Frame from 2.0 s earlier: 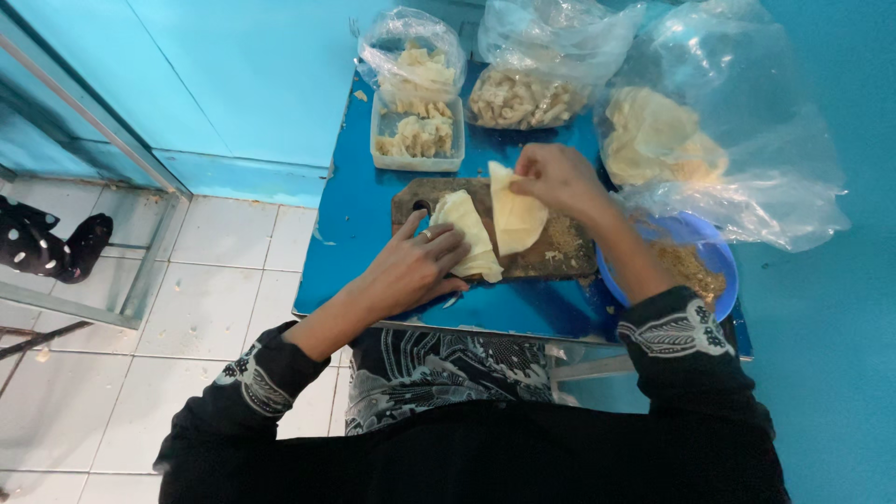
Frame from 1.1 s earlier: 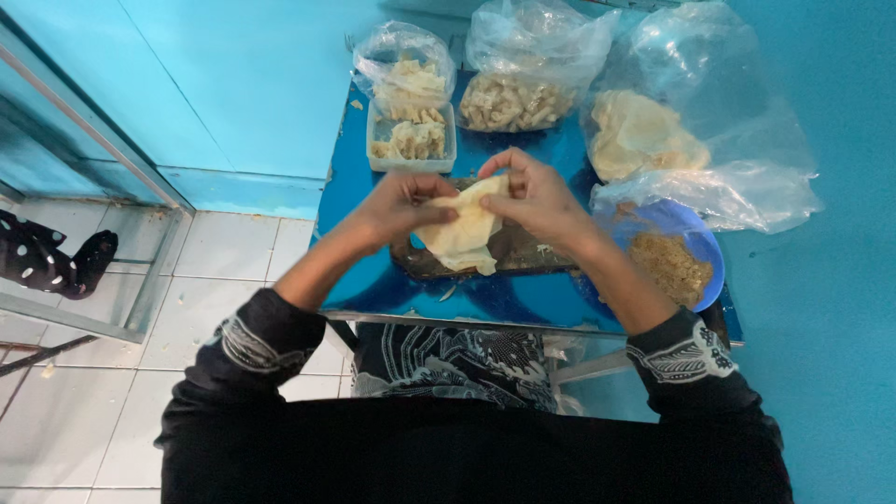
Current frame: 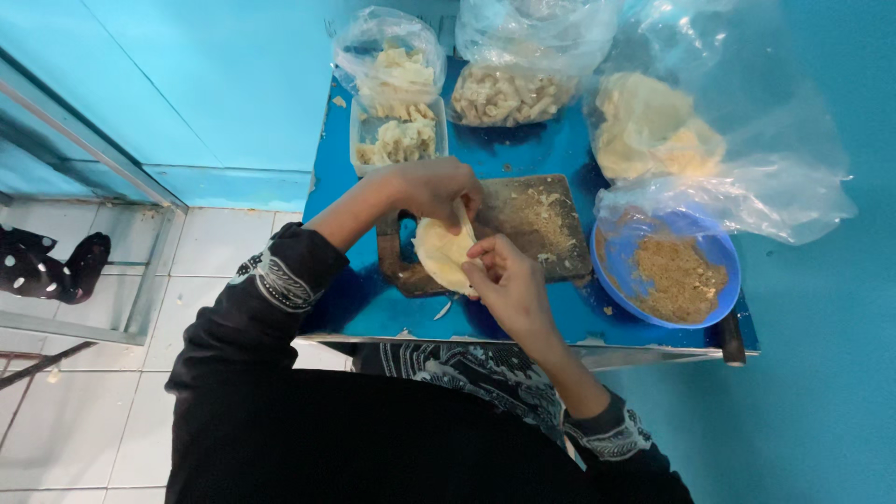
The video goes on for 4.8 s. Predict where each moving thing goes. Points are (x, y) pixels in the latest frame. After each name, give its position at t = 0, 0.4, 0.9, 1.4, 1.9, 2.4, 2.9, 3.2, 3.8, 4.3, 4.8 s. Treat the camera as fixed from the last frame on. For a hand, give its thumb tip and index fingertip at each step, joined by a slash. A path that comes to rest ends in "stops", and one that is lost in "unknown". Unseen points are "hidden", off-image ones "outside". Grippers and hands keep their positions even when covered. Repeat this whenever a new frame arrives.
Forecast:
stack of pale yellow pastry wrappers: (445, 252) (446, 257) (444, 252) (459, 237) (461, 240) (466, 230) (475, 221) (468, 222) (462, 241) (471, 247) (473, 251)
knife with dark wooden handle: (731, 336) (731, 336) (731, 336) (731, 336) (731, 336) (731, 336) (731, 336) (724, 327) (891, 429) (550, 294) (526, 308)
left hand: (450, 233)/(465, 214) (449, 240)/(465, 212) (445, 231)/(449, 208) (449, 236)/(467, 206) (440, 246)/(431, 223) (446, 239)/(431, 215) (460, 263)/(469, 242) (467, 265)/(465, 244) (426, 279)/(421, 253) (444, 300)/(437, 269) (448, 310)/(443, 281)
right hand: (464, 266)/(470, 256) (470, 272)/(475, 264) (468, 271)/(473, 261) (452, 251)/(457, 220) (488, 213)/(482, 213) (477, 201)/(490, 178) (761, 304)/(772, 292) (705, 330)/(737, 301) outside (571, 337)/(578, 296) (545, 345)/(547, 302)

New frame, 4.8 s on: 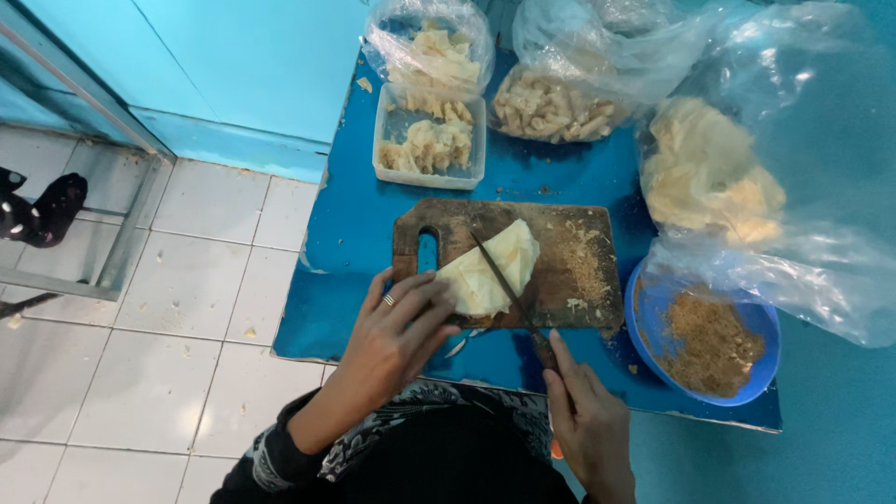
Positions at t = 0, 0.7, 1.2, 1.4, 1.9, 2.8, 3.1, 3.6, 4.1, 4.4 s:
stack of pale yellow pastry wrappers: (490, 270) (494, 271) (492, 273) (495, 272) (492, 274) (486, 273) (491, 268) (485, 255) (482, 247) (490, 251)
knife with dark wooden handle: (538, 339) (536, 339) (531, 332) (530, 330) (530, 334) (512, 304) (530, 331) (698, 452) (758, 394) (755, 346)
left hand: (454, 330)/(454, 299) (453, 333)/(470, 298) (450, 286)/(462, 252) (465, 289)/(502, 255) (459, 299)/(475, 273) (462, 281)/(473, 259) (459, 276)/(464, 247) (450, 264)/(461, 208) (444, 252)/(445, 214) (449, 257)/(449, 228)
right hand: (549, 375)/(557, 331) (547, 382)/(550, 338) (544, 377)/(543, 333) (542, 371)/(543, 330) (539, 380)/(540, 333) (520, 343)/(520, 300) (537, 374)/(538, 331) (709, 495)/(729, 451) (739, 404)/(773, 395) (734, 338)/(753, 318)

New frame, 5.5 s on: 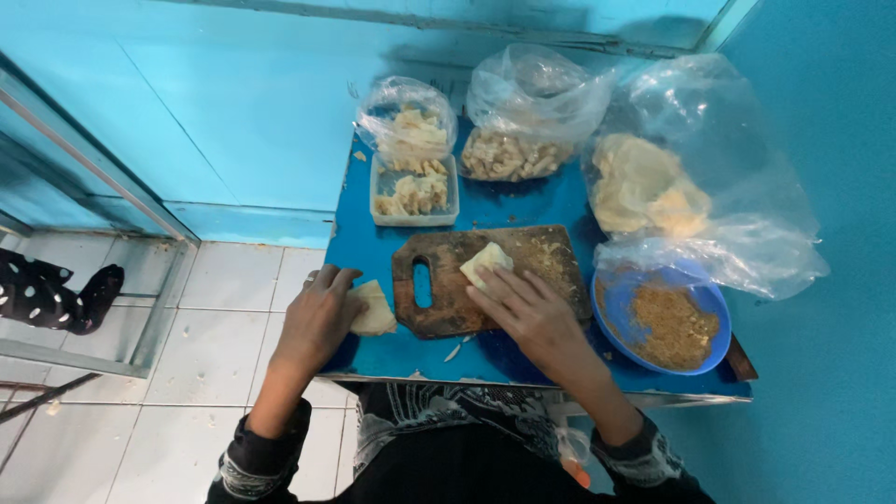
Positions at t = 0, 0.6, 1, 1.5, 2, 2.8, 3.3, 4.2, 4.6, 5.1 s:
cut pastry wrapper piece: hidden (537, 278) (530, 294) (446, 300) (452, 312) (540, 297) hidden hidden hidden hidden
cut pastry wrapper piece: (487, 265) (481, 282) (481, 282) (481, 282) (481, 282) (481, 282) (481, 282) (494, 290) (464, 294) (456, 299)
left hand: (362, 304)/(357, 275) (442, 341)/(442, 302) (432, 342)/(436, 307) (416, 300)/(433, 299) (432, 313)/(442, 297) (443, 312)/(432, 287) (358, 320)/(347, 297) (423, 318)/(413, 303) (456, 315)/(464, 312) (456, 325)/(455, 318)
right hand: (506, 312)/(476, 284) (554, 272)/(554, 245) (550, 286)/(553, 258) (486, 301)/(486, 281) (484, 300)/(475, 298) (544, 288)/(543, 274) (402, 328)/(393, 290) (505, 287)/(499, 278) (475, 324)/(475, 299) (478, 319)/(470, 309)

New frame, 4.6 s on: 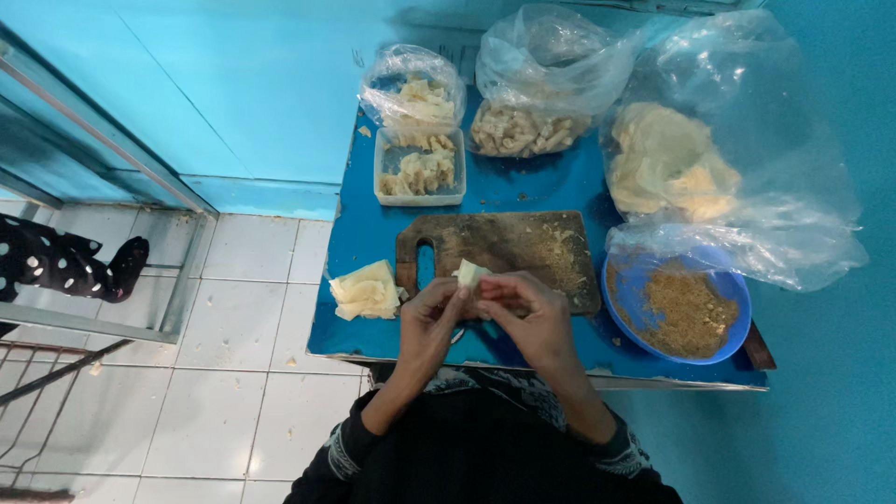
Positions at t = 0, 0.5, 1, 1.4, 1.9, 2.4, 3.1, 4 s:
cut pastry wrapper piece: (470, 276) (463, 280) (462, 286) (522, 267) (486, 261) stops
thin cut pastry wrapper piece: hidden hidden hidden (430, 297) (463, 303) (477, 302) (494, 278) (494, 282)
left hand: (464, 294)/(472, 291) (464, 304)/(464, 297) (461, 306)/(464, 300) (408, 294)/(414, 289) (462, 328)/(457, 314) (457, 303)/(440, 311) (478, 283)/(479, 273) (468, 300)/(465, 280)
right hand: (483, 305)/(484, 279) (486, 298)/(478, 288) (483, 301)/(480, 290) (537, 265)/(538, 259) (510, 295)/(498, 272) (503, 309)/(500, 280) (507, 277)/(515, 252) (594, 200)/(597, 163)

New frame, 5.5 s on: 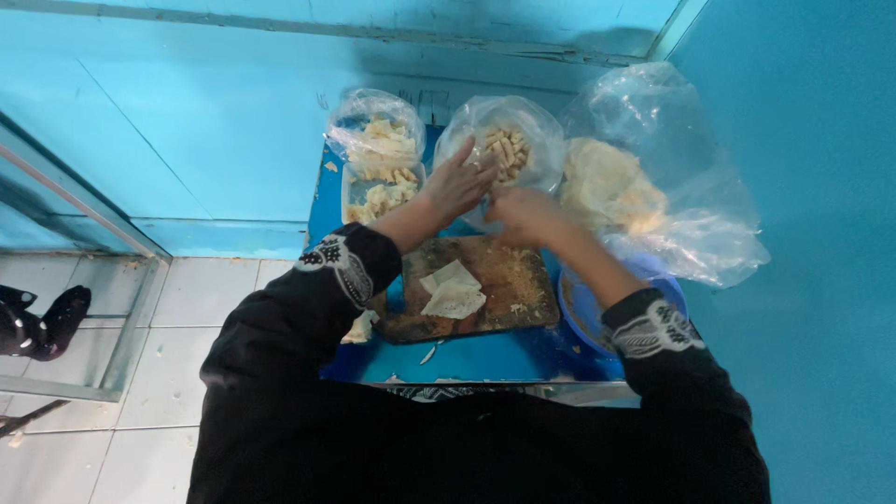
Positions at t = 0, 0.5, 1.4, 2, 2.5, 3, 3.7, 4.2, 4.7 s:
clear plastic bag of small rolled snacks: (501, 151) (500, 166) (507, 168) (501, 175) (505, 163) stops
clear square tub of wrapper scraps: (381, 195) (381, 195) (381, 195) (381, 195) (381, 195) (381, 195) (389, 200) (399, 205) (401, 208)
left hand: (476, 194)/(494, 175) (455, 185)/(457, 173) (484, 202)/(494, 186) (460, 230)/(458, 233) (476, 210)/(506, 188) (484, 211)/(499, 200) (404, 220)/(424, 193) (365, 319)/(362, 279) (443, 366)/(443, 341)
right hand: (497, 249)/(485, 226) (511, 217)/(514, 221) (523, 218)/(506, 201) (508, 234)/(515, 235) (522, 227)/(504, 195) (544, 223)/(528, 191) (458, 257)/(447, 240) (443, 229)/(435, 229) (441, 236)/(442, 234)

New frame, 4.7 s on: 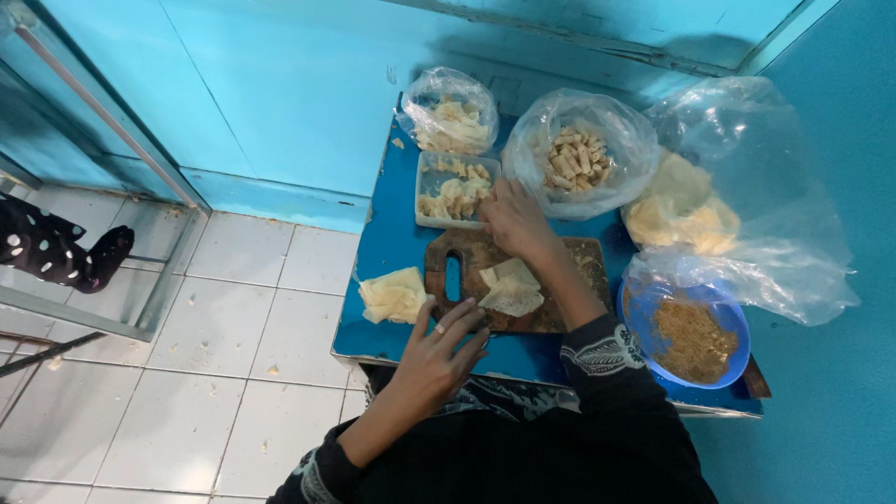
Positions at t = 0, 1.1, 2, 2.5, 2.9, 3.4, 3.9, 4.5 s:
left hand: (481, 356)/(485, 331) (515, 357)/(503, 305) (518, 349)/(494, 307) stops
right hand: (489, 226)/(490, 224) (493, 223)/(482, 215) (537, 315)/(512, 292) (544, 285)/(529, 277) (533, 289)/(524, 286) (559, 295)/(534, 263) (545, 293)/(525, 258) (541, 288)/(539, 253)

